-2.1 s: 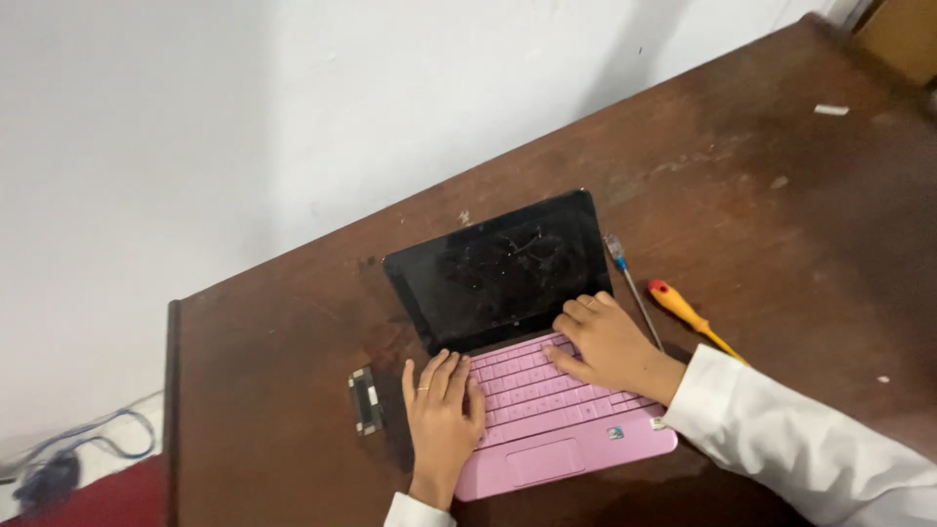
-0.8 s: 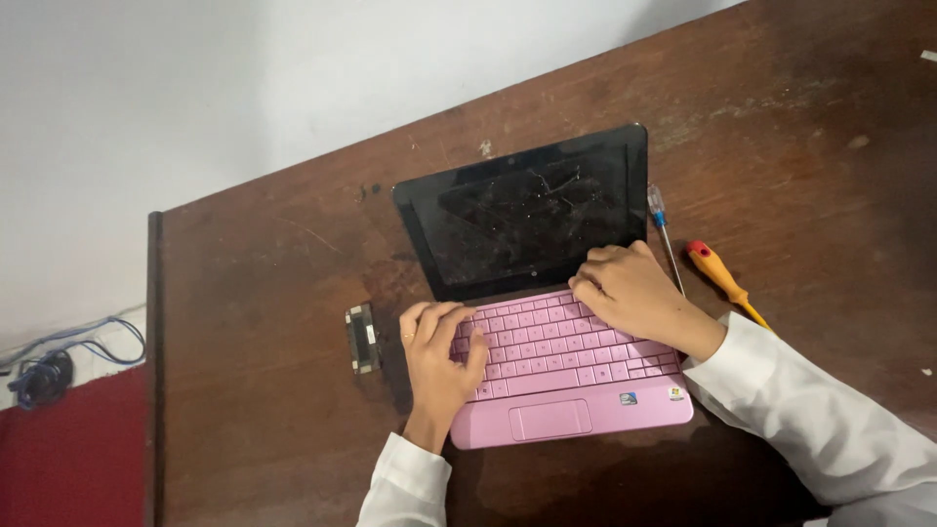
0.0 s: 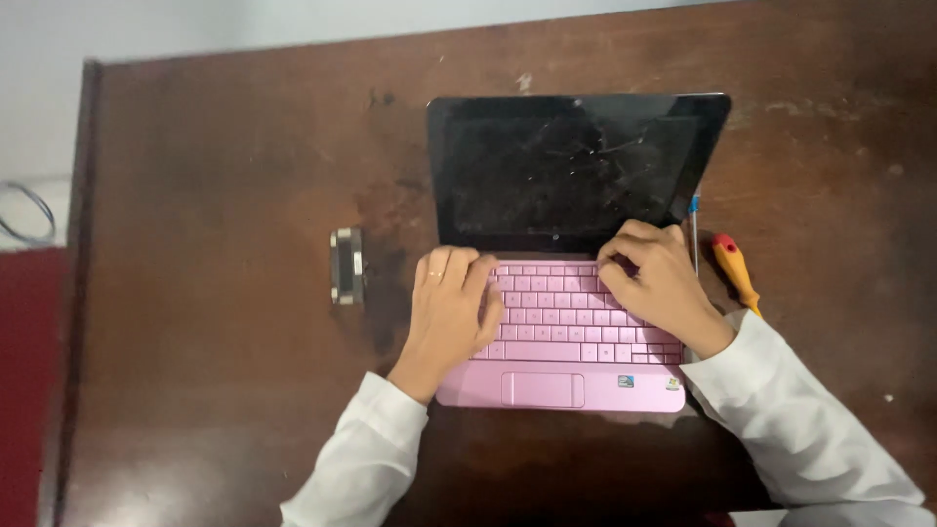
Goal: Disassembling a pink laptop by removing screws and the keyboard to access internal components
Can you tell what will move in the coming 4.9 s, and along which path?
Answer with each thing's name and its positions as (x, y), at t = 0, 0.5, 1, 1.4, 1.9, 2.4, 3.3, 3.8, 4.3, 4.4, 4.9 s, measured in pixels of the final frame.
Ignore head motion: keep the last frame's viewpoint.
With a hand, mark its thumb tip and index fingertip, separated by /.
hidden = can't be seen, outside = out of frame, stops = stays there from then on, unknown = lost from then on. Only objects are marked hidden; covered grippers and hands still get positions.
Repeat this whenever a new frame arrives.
pink laptop keyboard: (561, 313) (561, 313) (561, 313) (561, 313) (561, 313) (561, 313) (561, 313) (561, 313) (571, 325) (571, 332) (549, 325)
left hand: (493, 287)/(494, 266) (564, 298)/(555, 276) (596, 301)/(588, 274) (594, 298)/(591, 271) (592, 298)/(586, 277) (593, 292)/(575, 262) (586, 297)/(568, 271) (554, 288)/(542, 275) (548, 277)/(540, 273) (546, 273)/(539, 273) (441, 303)/(448, 276)
right hand: (602, 264)/(604, 271) (599, 251)/(618, 266) (605, 238)/(620, 266) (652, 282)/(649, 260) (647, 281)/(659, 267) (655, 271)/(667, 269) (604, 264)/(610, 269) (602, 273)/(606, 276) (562, 272)/(567, 271) (559, 267)/(574, 271) (550, 263)/(565, 273)

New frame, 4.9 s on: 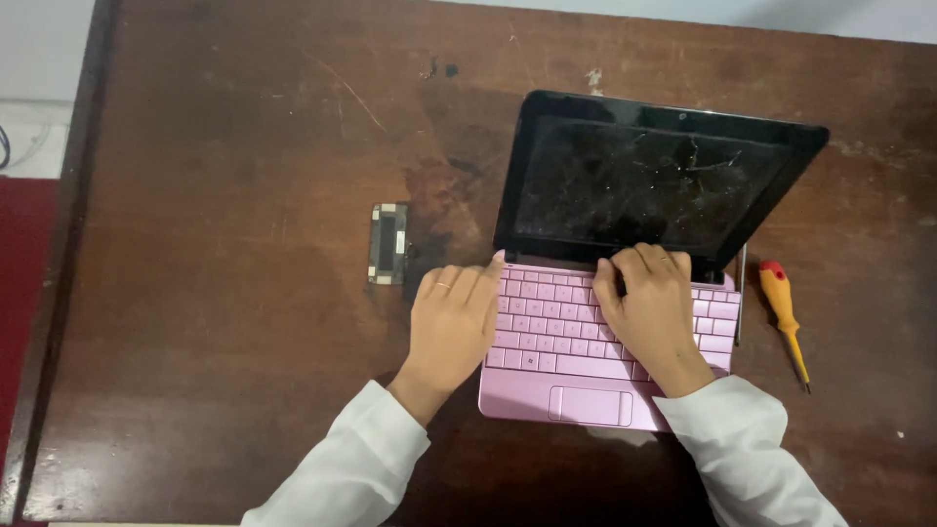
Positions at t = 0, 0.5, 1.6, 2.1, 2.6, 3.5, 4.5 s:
pink laptop keyboard: (593, 325) (607, 333) (599, 299) (590, 281) (602, 281) (563, 279) (772, 346)
left hand: (489, 289)/(501, 262) (511, 315)/(501, 295) (510, 297)/(483, 291) (518, 279)/(490, 273) (517, 280)/(489, 285) (454, 299)/(463, 277) (616, 424)/(599, 393)
right hand: (601, 261)/(614, 274) (618, 294)/(629, 292) (749, 320)/(748, 302) (731, 411)/(721, 389) (713, 374)/(701, 381) (710, 395)/(698, 379) (859, 349)/(777, 292)

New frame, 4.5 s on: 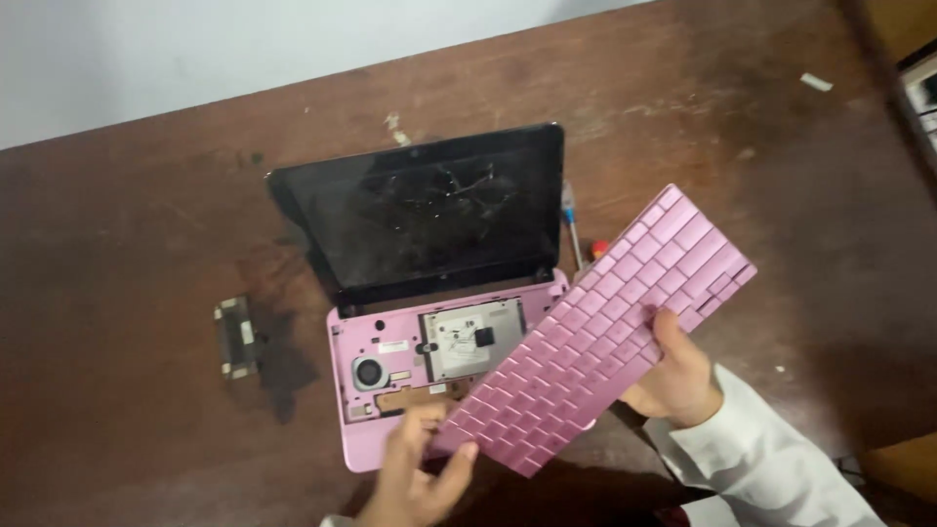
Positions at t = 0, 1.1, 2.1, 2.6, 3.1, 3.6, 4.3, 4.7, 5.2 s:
pink laptop keyboard: (600, 331) (789, 263) (647, 267) (629, 287) (622, 295) stops
orange screwdriver with red cap: (599, 252) (599, 252) (599, 252) (599, 252) (599, 252) (574, 325) (630, 356) (718, 285) (666, 273)
left hand: (475, 452)/(461, 423) (474, 460)/(504, 443) (472, 462)/(456, 375) (473, 453)/(456, 370) (479, 463)/(450, 367) (477, 452)/(447, 372) (480, 454)/(446, 377) (478, 457)/(449, 371) (478, 457)/(450, 369)
right hand: (650, 319)/(588, 278) (894, 256)/(810, 204) (659, 276)/(697, 236) (641, 305)/(665, 255) (601, 326)/(606, 280) (584, 319)/(592, 259) (657, 346)/(664, 303) (746, 274)/(775, 234) (685, 259)/(695, 229)

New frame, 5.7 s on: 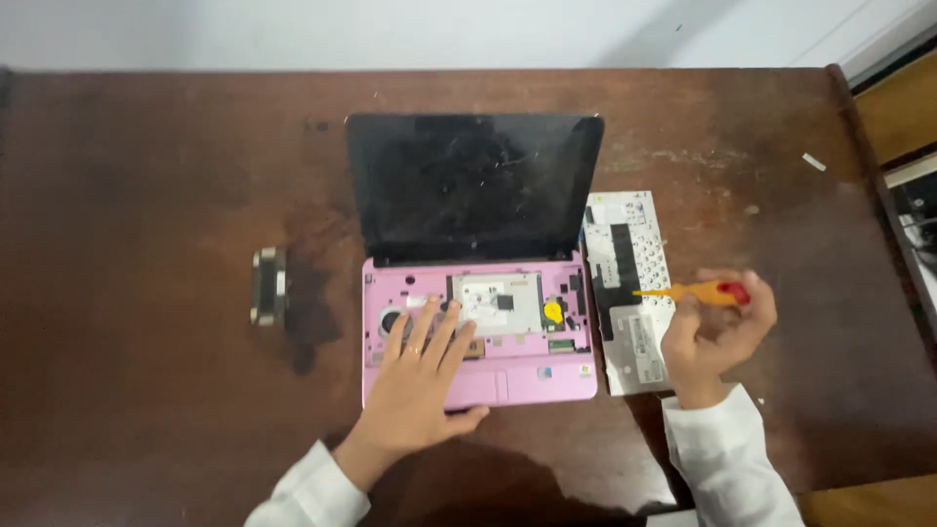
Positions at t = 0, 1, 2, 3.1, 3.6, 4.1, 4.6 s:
orange screwdriver with red cap: (691, 293) (699, 256) (596, 317) (575, 289) (570, 297) (585, 285) (586, 282)
left hand: (487, 410)/(472, 324) (486, 413)/(474, 326) (490, 408)/(475, 322) (491, 407)/(475, 324) (544, 357)/(542, 284) (552, 343)/(550, 282) (559, 349)/(555, 288)
right hand: (697, 291)/(744, 274) (702, 252)/(753, 226) (577, 328)/(586, 301) (567, 303)/(576, 289) (578, 299)/(554, 294) (599, 297)/(576, 281) (609, 286)/(586, 265)

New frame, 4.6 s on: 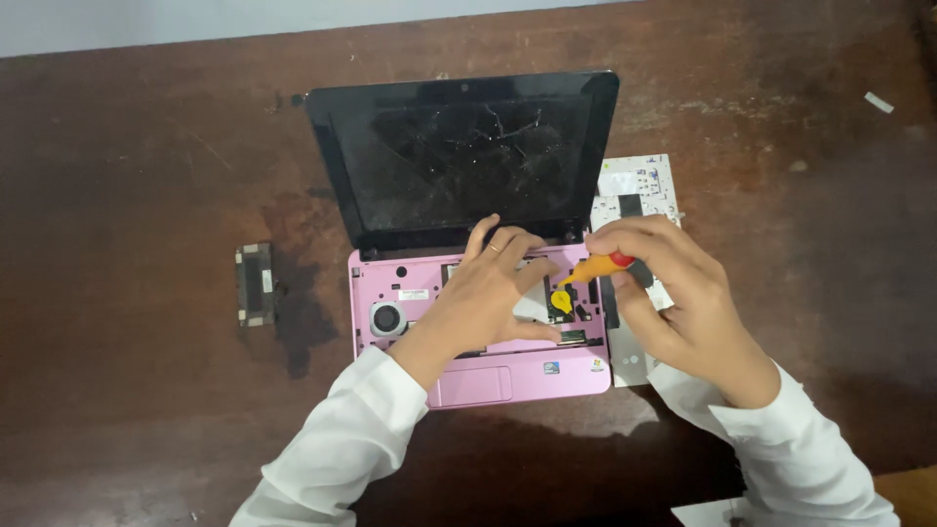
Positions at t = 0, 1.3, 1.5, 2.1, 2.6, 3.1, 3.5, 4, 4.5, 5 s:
left hand: (564, 334)/(558, 267) (552, 312)/(556, 277) (551, 310)/(557, 277) (535, 283)/(555, 273) (537, 282)/(553, 275) (528, 280)/(554, 278) (527, 279)/(557, 277) (543, 289)/(553, 276) stops
right hand: (619, 271)/(591, 246) (603, 279)/(584, 252) (615, 266)/(595, 243) (605, 282)/(582, 254) (596, 295)/(585, 250) (599, 267)/(586, 248) (602, 259)/(598, 232) (635, 273)/(615, 268) (644, 266)/(637, 307) (634, 272)/(625, 316)

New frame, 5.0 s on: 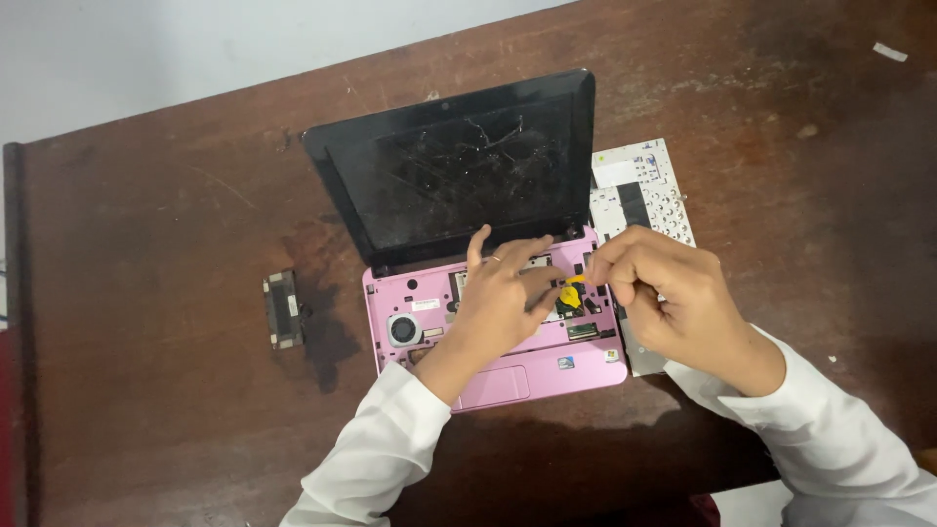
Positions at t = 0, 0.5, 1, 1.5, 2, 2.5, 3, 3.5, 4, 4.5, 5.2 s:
orange screwdriver with red cap: (581, 278) (594, 271) (593, 268) (600, 269) (592, 279) (598, 279) (593, 277) (592, 276) (596, 275) (588, 265) (588, 267)
right hand: (631, 267)/(624, 311) (604, 291)/(584, 282) (599, 282)/(573, 254) (616, 281)/(619, 274) (621, 280)/(626, 311) (649, 271)/(652, 315) (640, 269)/(638, 303) (634, 271)/(635, 303) (608, 297)/(604, 281) (592, 278)/(578, 241) (616, 273)/(588, 252)

